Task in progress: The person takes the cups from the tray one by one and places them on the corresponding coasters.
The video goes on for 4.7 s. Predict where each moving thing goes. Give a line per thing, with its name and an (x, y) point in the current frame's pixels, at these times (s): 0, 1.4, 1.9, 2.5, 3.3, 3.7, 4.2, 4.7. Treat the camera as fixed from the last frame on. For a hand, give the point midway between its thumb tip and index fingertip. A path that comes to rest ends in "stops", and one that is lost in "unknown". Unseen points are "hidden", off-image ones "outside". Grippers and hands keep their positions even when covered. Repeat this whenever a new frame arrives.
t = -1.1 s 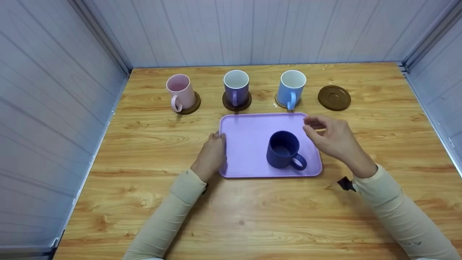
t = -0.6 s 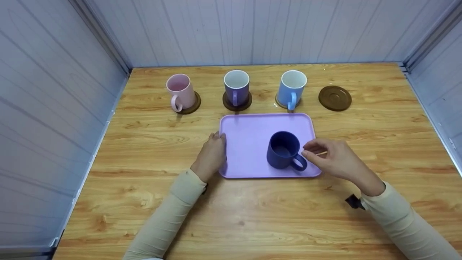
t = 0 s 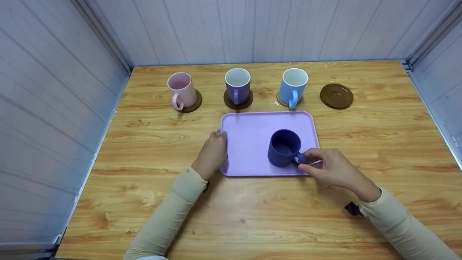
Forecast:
dark blue mug: (284, 148) (285, 148) (285, 147) (300, 117) (333, 73) (348, 62) (349, 66) (347, 76)
right hand: (297, 164) (297, 165) (300, 161) (314, 134) (342, 93) (353, 82) (352, 81) (349, 87)

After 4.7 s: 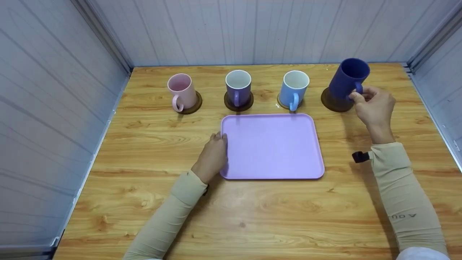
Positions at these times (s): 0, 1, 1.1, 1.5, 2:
dark blue mug: (349, 79) (345, 88) stops
right hand: (350, 91) (346, 98) (346, 99) (346, 98) (350, 95)

